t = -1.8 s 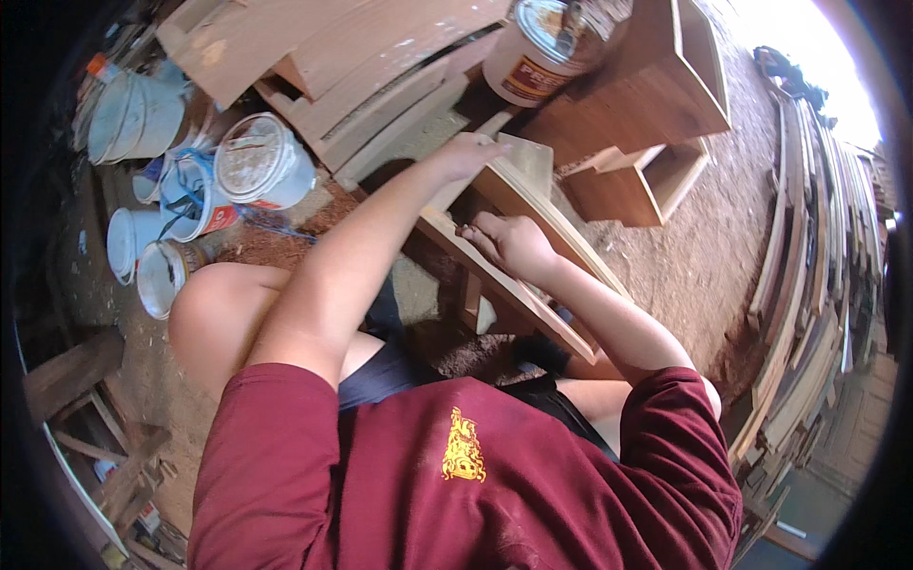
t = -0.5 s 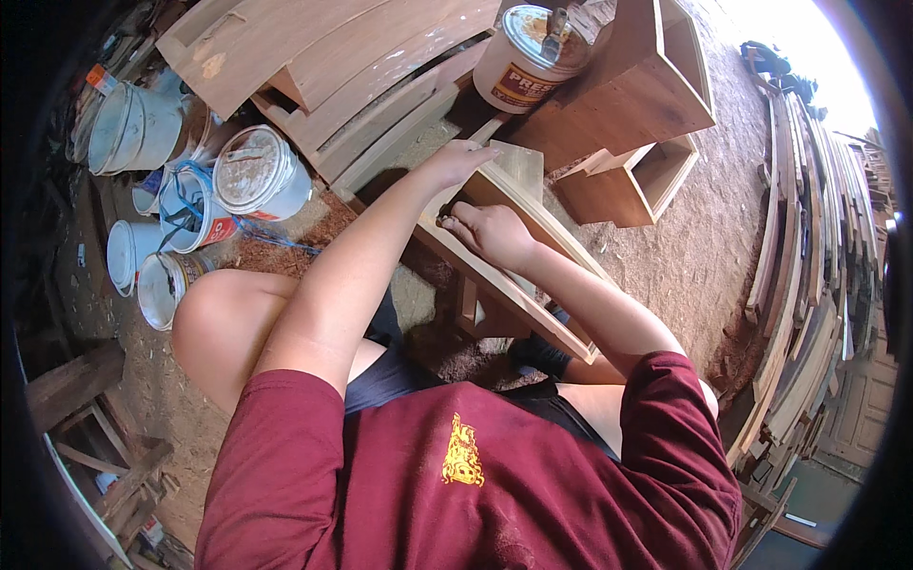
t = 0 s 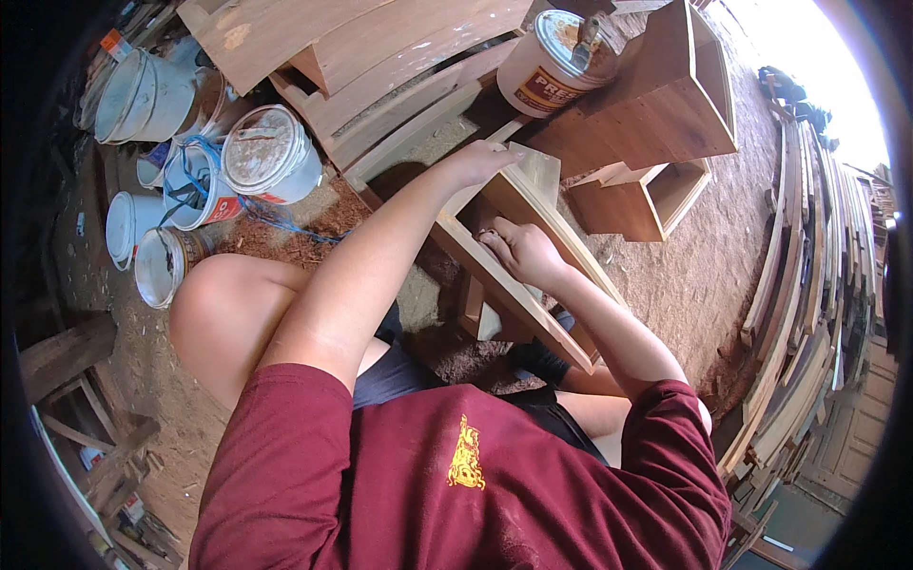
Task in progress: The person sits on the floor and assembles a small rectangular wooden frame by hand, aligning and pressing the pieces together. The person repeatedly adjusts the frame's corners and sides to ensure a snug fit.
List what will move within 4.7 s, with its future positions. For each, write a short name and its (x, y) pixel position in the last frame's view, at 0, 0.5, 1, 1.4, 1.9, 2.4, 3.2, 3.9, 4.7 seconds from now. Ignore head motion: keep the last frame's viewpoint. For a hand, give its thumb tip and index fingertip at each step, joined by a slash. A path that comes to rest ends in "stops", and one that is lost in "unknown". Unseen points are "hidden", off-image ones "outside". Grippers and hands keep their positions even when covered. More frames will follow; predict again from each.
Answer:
small folded piece of sandpaper: (486, 235) (475, 230) (478, 232) (479, 233) (481, 232) (465, 216) (569, 334) (503, 262) (491, 245)
right hand: (483, 237)/(495, 239) (473, 233)/(488, 231) (477, 236)/(490, 232) (478, 237)/(489, 232) (475, 235)/(486, 229) (464, 226)/(474, 219) (569, 340)/(579, 336) (504, 268)/(512, 264) (490, 249)/(503, 249)

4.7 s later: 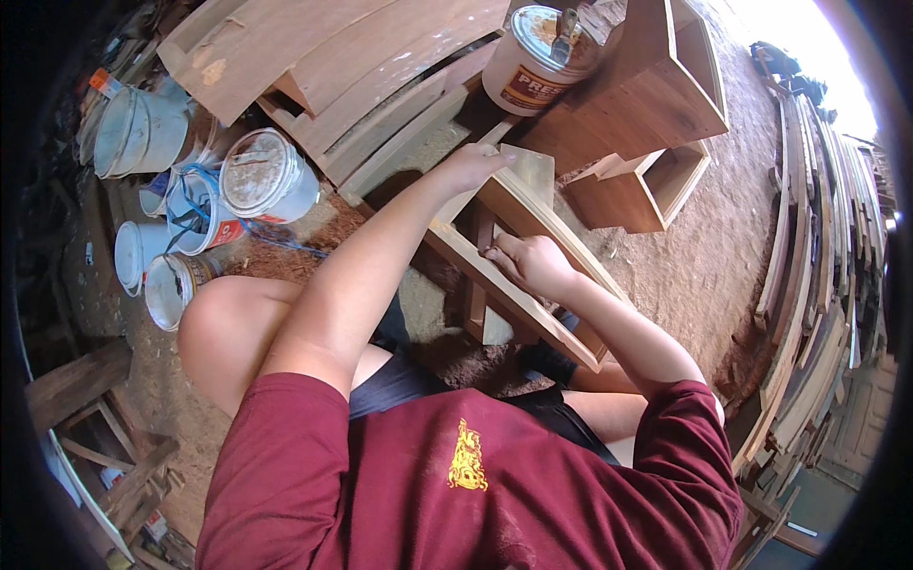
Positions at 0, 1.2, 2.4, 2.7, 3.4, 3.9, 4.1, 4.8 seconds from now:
small folded piece of sandpaper: (489, 249) (555, 316) (503, 263) (448, 217) (573, 334) (509, 268) (457, 222) (463, 214)
right hand: (488, 253)/(502, 252) (552, 320)/(567, 321) (503, 271)/(518, 270) (451, 225)/(463, 223) (574, 339)/(589, 341) (512, 277)/(523, 274) (461, 233)/(471, 227) (456, 219)/(468, 232)

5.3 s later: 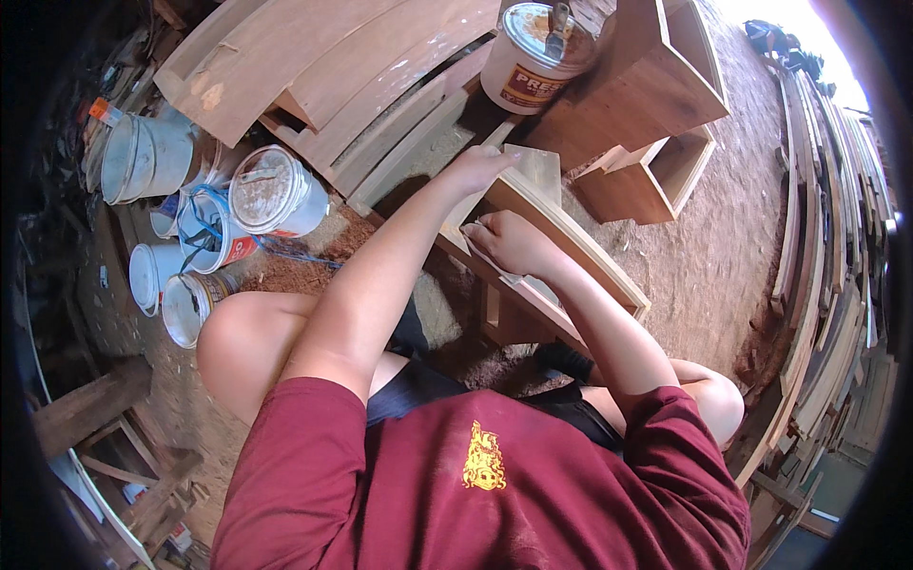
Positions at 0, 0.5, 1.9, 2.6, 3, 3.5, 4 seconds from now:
small folded piece of sandpaper: (472, 225) (469, 221) (456, 219) (463, 225) (466, 226) (476, 233) (544, 281)
right hand: (467, 227)/(482, 243) (466, 225)/(474, 238) (462, 225)/(474, 221) (466, 235)/(467, 229) (467, 236)/(473, 230) (473, 239)/(484, 237) (539, 280)/(540, 276)

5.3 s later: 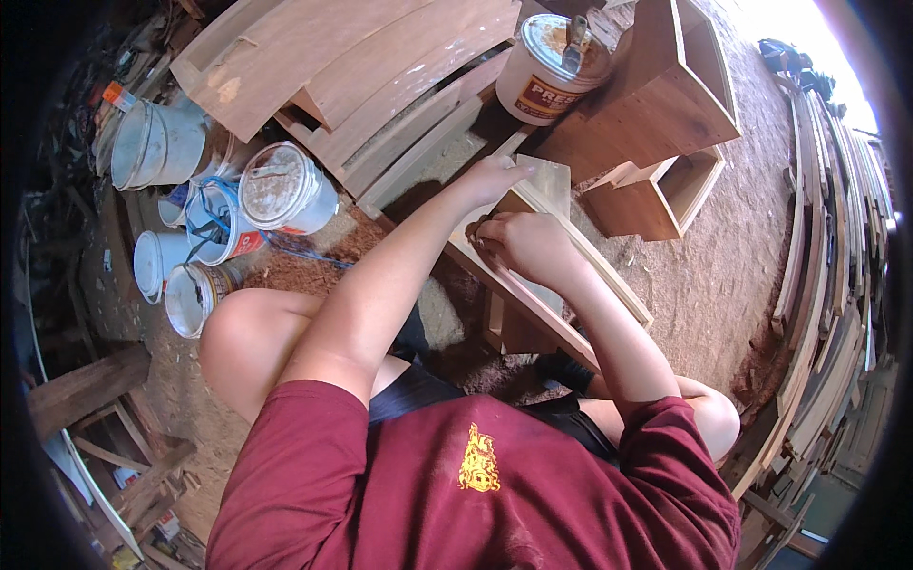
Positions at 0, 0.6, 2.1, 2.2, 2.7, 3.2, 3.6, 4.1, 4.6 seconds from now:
small rectangular wooden frame: (548, 274) (570, 274) (550, 278) (540, 277) stops
left hand: (533, 168)/(518, 176) (545, 167)/(534, 170) (541, 166)/(536, 172) (543, 166)/(532, 177) (533, 171)/(516, 182) (530, 171)/(515, 183) (530, 171)/(515, 180) stops
right hand: (489, 245)/(477, 234) (694, 285)/(699, 275) (674, 257)/(677, 239) (570, 222)/(564, 211) (480, 239)/(483, 235) (477, 243)/(479, 235) (486, 248)/(489, 244) (469, 240)/(471, 235) (462, 237)/(467, 232)

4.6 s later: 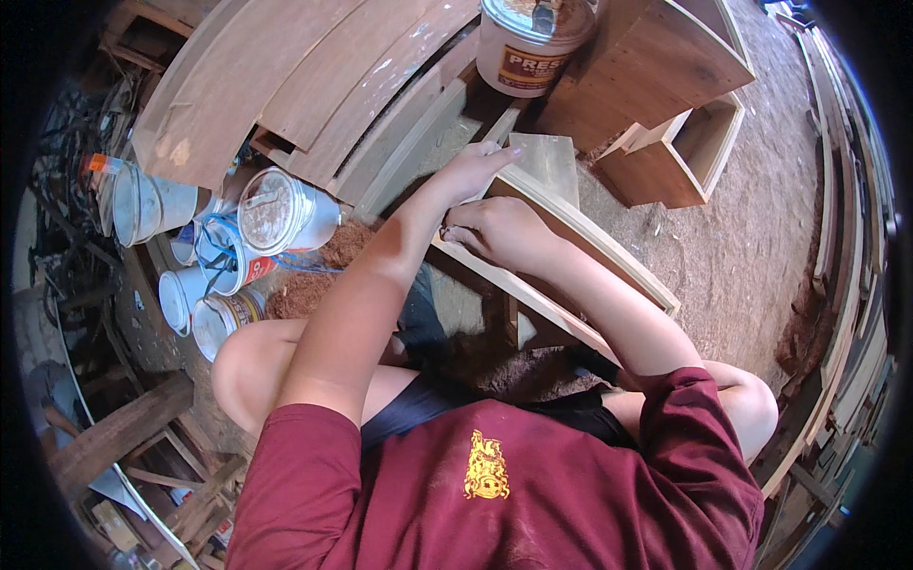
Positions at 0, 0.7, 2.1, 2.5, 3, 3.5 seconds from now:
small folded piece of sandpaper: (449, 229) (475, 234) (470, 224) (473, 227) (478, 230) (460, 221)
right hand: (453, 238)/(459, 230) (469, 242)/(478, 248) (464, 238)/(480, 227) (465, 239)/(481, 229) (468, 242)/(483, 235) (453, 239)/(468, 229)

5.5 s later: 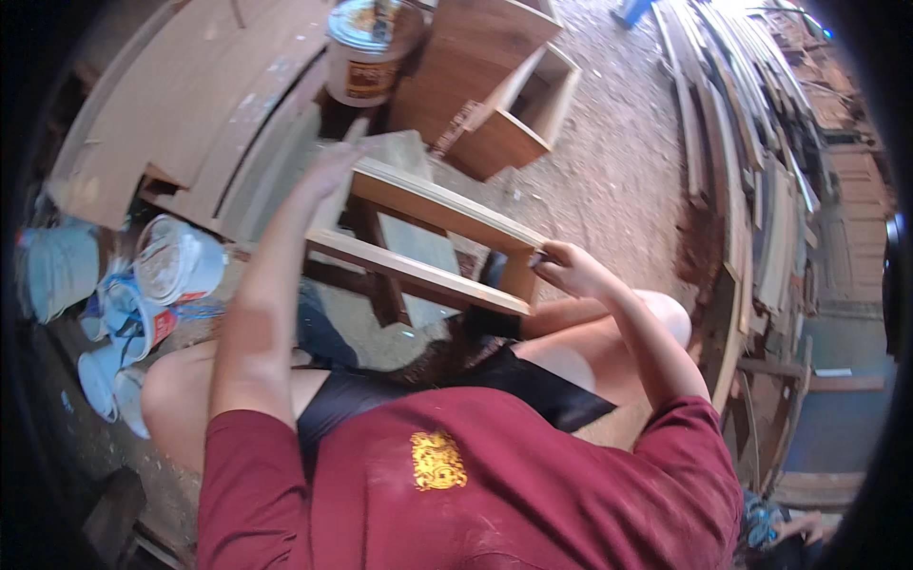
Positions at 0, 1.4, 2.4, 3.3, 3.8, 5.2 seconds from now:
small rectangular wooden frame: (428, 238) (420, 237) (405, 204) stops
small folded piece of sandpaper: (538, 258) (535, 247) (504, 149) (314, 214) (317, 223) (303, 209)
left hand: (372, 144)/(368, 156) (350, 193)/(347, 176) (295, 204)/(270, 206) (272, 161)/(309, 186) (276, 172)/(314, 195) (278, 174)/(313, 196)
right hand: (539, 268)/(537, 260) (511, 255)/(535, 244) (494, 158)/(515, 140) (304, 220)/(318, 214) (309, 224)/(323, 225) (296, 213)/(312, 215)

